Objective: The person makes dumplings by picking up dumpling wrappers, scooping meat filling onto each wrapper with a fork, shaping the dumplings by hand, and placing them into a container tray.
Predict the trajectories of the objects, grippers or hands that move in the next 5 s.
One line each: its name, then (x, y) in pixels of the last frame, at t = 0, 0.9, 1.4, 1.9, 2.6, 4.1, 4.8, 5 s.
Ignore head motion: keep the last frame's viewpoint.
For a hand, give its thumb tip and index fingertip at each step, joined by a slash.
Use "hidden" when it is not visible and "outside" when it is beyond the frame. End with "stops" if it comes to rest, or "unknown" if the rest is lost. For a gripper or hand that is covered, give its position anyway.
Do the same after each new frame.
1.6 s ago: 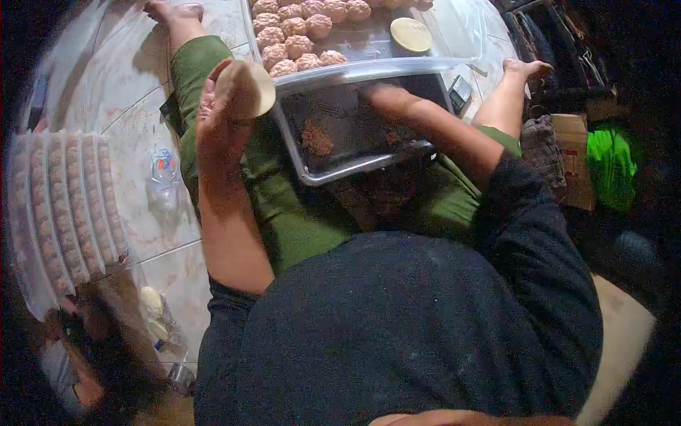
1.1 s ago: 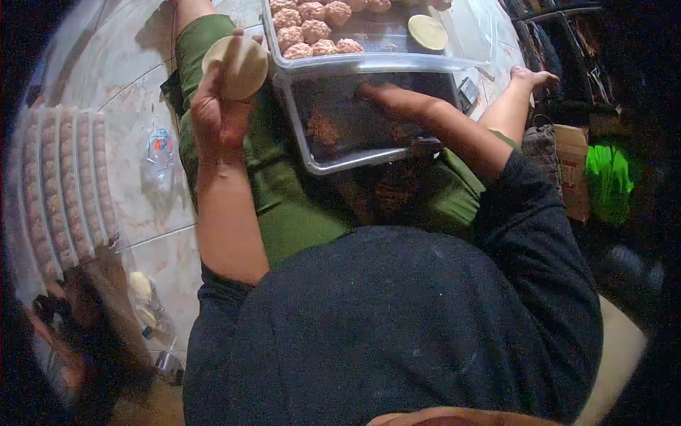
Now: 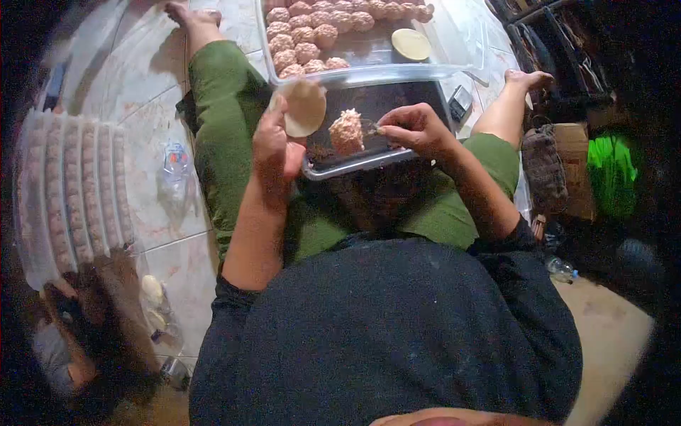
round dumpling wrapper with meat filling: (301, 108) (370, 128) (357, 130) (281, 122) (277, 122) (382, 158) (386, 162) (376, 158)
metal fork: (372, 128) (407, 146) (390, 129) (385, 118) hidden (411, 149) (403, 157) (427, 136)
left hand: (278, 95)/(303, 80) (335, 109)/(375, 94) (277, 110)/(366, 97) (217, 118)/(286, 92) (224, 115)/(279, 94) (361, 130)/(386, 114) (322, 126)/(390, 123) (316, 126)/(384, 119)
right hand: (383, 133)/(380, 132) (430, 152)/(429, 144) (410, 135)/(407, 127) (397, 121)/(398, 118) (380, 111)/(379, 112) (440, 158)/(428, 152) (432, 164)/(424, 158) (445, 159)/(434, 140)

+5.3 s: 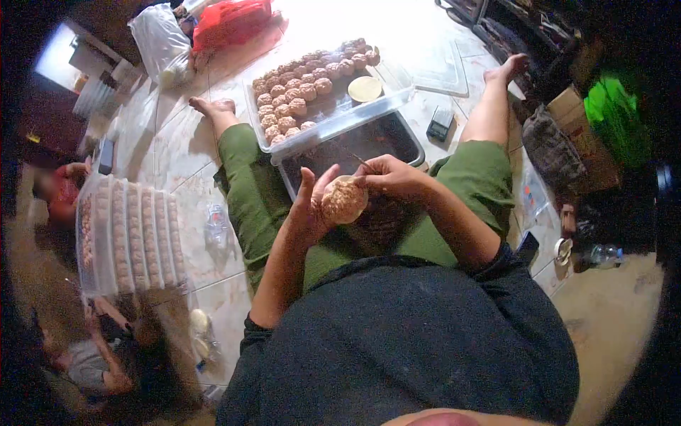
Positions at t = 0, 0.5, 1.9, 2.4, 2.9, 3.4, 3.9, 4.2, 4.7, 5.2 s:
round dumpling wrapper with meat filling: (344, 199) (299, 166) (294, 168) (280, 175) (275, 174) (273, 172) (282, 186) (285, 180) (303, 176) (299, 173)
metal fork: (362, 162) (342, 135) (328, 156) (329, 152) (320, 184) (313, 180) (306, 175) (303, 186) (317, 174) (377, 133)
left hand: (302, 168)/(339, 168) (332, 175)/(295, 126) (315, 165)/(243, 142) (320, 169)/(252, 135) (318, 173)/(246, 140) (317, 173)/(235, 143) (319, 174)/(296, 154) (311, 174)/(303, 171) (318, 173)/(303, 171) (314, 177)/(277, 147)
right hand: (359, 180)/(356, 185) (347, 153)/(329, 157) (328, 172)/(322, 165) (326, 174)/(327, 171) (319, 195)/(316, 184) (318, 196)/(310, 182) (327, 174)/(321, 167) (326, 183)/(315, 168) (338, 174)/(329, 161) (397, 147)/(387, 136)

